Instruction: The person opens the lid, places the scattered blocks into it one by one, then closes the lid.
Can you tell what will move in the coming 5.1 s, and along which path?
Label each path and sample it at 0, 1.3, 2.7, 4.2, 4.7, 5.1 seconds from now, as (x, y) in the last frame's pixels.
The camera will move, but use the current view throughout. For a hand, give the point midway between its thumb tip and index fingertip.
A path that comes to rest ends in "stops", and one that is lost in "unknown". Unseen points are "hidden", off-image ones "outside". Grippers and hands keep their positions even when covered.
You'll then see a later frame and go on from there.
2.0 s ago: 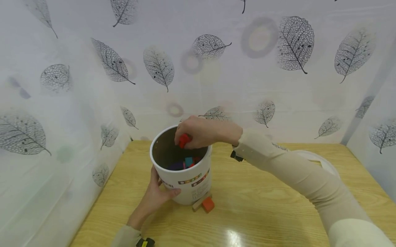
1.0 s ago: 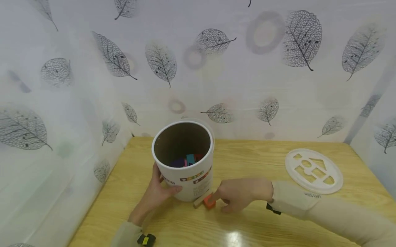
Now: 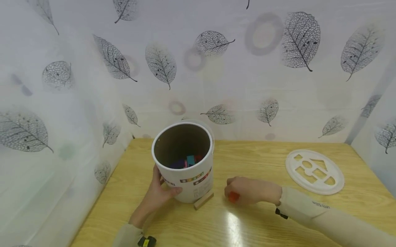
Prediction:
orange cube block: (233, 197) (242, 154) (177, 137) (185, 163) stops
right hand: (234, 202) (240, 160) (174, 141) (199, 163) (210, 197) (208, 207)

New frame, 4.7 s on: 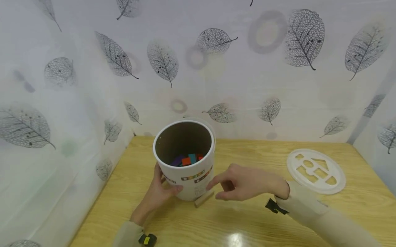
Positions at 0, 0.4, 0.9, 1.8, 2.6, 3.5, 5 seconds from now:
plain wooden rectangular block: (204, 199) (202, 199) (215, 196) (236, 191) (255, 150) (217, 123) (185, 138)
right hand: (211, 196) (209, 205) (229, 207) (234, 192) (248, 149) (213, 122) (179, 130)

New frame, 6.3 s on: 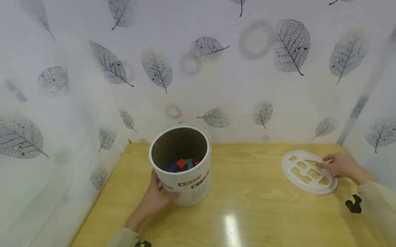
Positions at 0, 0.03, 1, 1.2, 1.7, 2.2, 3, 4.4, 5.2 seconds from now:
white shape-sorter lid: hidden hidden hidden (292, 167) (254, 123) (205, 131) (182, 147) (184, 147) (191, 151)
white toy bucket: (182, 170) (182, 170) (182, 171) (182, 171) (182, 170) (184, 170) (186, 171) (187, 172) (194, 174)
left hand: (169, 176) (169, 176) (168, 177) (168, 177) (168, 177) (170, 176) (157, 142) (171, 140) (168, 143)

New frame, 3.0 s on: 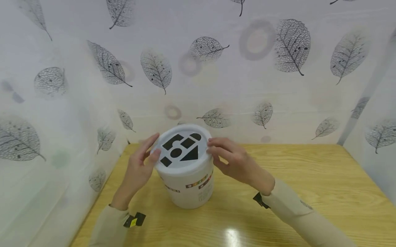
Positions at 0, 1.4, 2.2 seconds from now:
white shape-sorter lid: (181, 149) (183, 151) (191, 154)
white toy bucket: (186, 172) (187, 173) (193, 176)
left hand: (156, 143) (171, 141) (167, 144)
right hand: (211, 155) (194, 148) (205, 141)

